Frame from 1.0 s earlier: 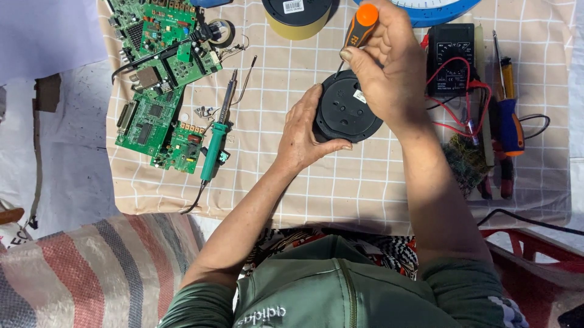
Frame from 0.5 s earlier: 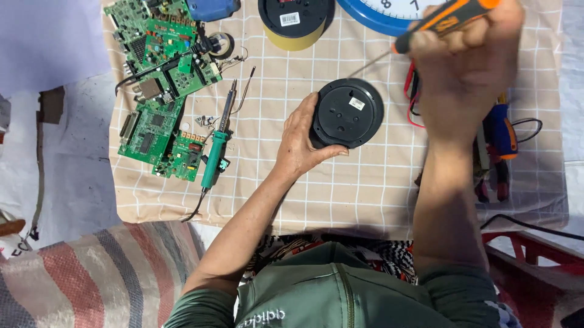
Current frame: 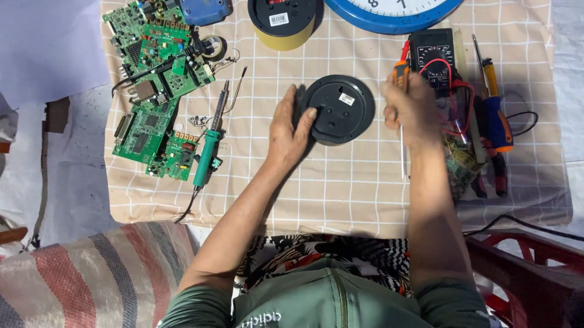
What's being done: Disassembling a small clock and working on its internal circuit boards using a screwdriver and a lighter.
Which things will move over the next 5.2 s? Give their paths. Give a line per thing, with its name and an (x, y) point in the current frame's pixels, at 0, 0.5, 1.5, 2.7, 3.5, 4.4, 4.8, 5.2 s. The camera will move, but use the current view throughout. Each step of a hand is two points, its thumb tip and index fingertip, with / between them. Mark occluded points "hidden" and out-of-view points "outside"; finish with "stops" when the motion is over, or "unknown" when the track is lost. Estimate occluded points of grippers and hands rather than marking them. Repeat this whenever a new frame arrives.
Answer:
small round black clock: (338, 109) (340, 106) (336, 57) stops
orange and black screwdriver: (401, 114) (385, 135) (376, 96) stops
left hand: (313, 111)/(293, 87) (332, 101)/(312, 92) (324, 64)/(311, 45) (327, 74)/(316, 45) stops
right hand: (383, 80)/(390, 81) (363, 104)/(372, 104) (350, 67)/(360, 55) (349, 68)/(360, 62) stops

